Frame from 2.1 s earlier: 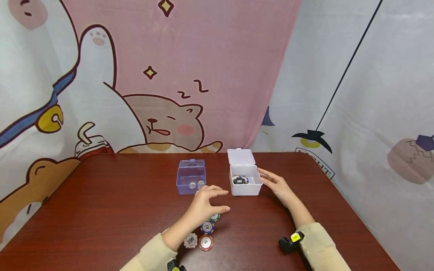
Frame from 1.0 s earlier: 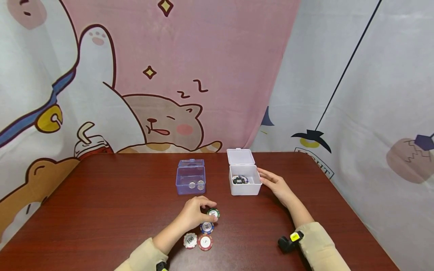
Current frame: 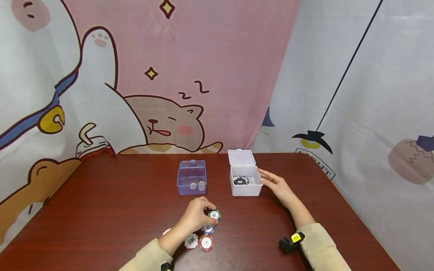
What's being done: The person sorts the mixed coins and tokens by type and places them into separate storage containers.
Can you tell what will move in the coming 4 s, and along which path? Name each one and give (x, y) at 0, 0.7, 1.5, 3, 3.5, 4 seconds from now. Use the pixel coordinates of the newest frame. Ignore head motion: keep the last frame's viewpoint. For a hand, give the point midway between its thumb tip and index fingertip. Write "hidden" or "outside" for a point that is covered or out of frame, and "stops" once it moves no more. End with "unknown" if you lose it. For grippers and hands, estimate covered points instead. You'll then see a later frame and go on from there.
green poker chip: (214, 215) (215, 216) (221, 209) (238, 180) (239, 175) (241, 174)
left hand: (222, 217) (222, 218) (227, 210) (245, 181) (248, 176) (248, 174)

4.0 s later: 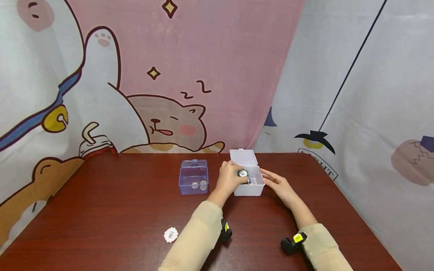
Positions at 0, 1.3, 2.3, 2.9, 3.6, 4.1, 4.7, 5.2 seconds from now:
left hand: (250, 174) (248, 173) (239, 184) (229, 197) (212, 209) (199, 220) (185, 233) (180, 238)

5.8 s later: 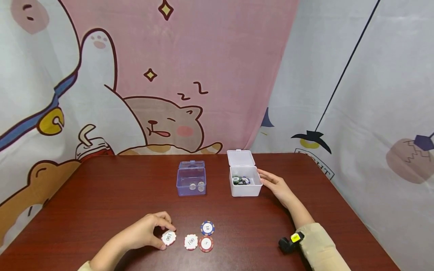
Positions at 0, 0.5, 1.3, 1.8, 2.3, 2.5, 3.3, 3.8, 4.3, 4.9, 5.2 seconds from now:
white 100 poker chip: (169, 238) (168, 239) (173, 233) (181, 226) (193, 219) (198, 216) (214, 206) (224, 200) (234, 187) (238, 176) (240, 175)
left hand: (176, 241) (175, 244) (181, 236) (187, 228) (199, 222) (205, 219) (220, 208) (231, 201) (241, 189) (246, 177) (248, 175)

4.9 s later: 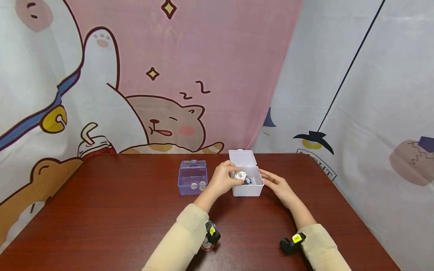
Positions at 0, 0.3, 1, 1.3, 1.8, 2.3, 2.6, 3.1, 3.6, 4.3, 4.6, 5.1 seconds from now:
left hand: (248, 177) (249, 175) (249, 177) (249, 176) (246, 173) (243, 175) (241, 179) (233, 189) (226, 202) (212, 222) (208, 231) (202, 240)

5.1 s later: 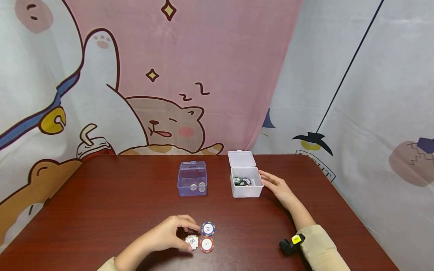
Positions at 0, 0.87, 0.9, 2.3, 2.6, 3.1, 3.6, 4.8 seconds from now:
white 100 poker chip: (192, 242) (191, 242) (191, 242) (208, 223) (215, 214) (222, 203) (228, 193) (236, 173)
left hand: (201, 241) (198, 248) (198, 248) (215, 226) (222, 217) (230, 206) (235, 195) (244, 175)

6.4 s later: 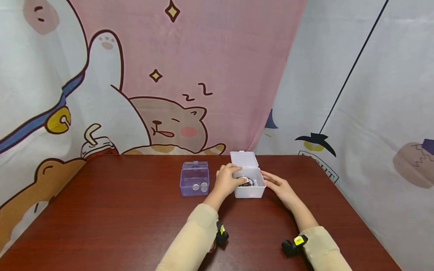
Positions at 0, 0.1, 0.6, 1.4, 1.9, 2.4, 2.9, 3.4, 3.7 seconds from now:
left hand: (249, 173) (249, 172) (244, 175) (236, 196) (228, 210) (217, 220) (215, 228) (216, 230) (216, 231)

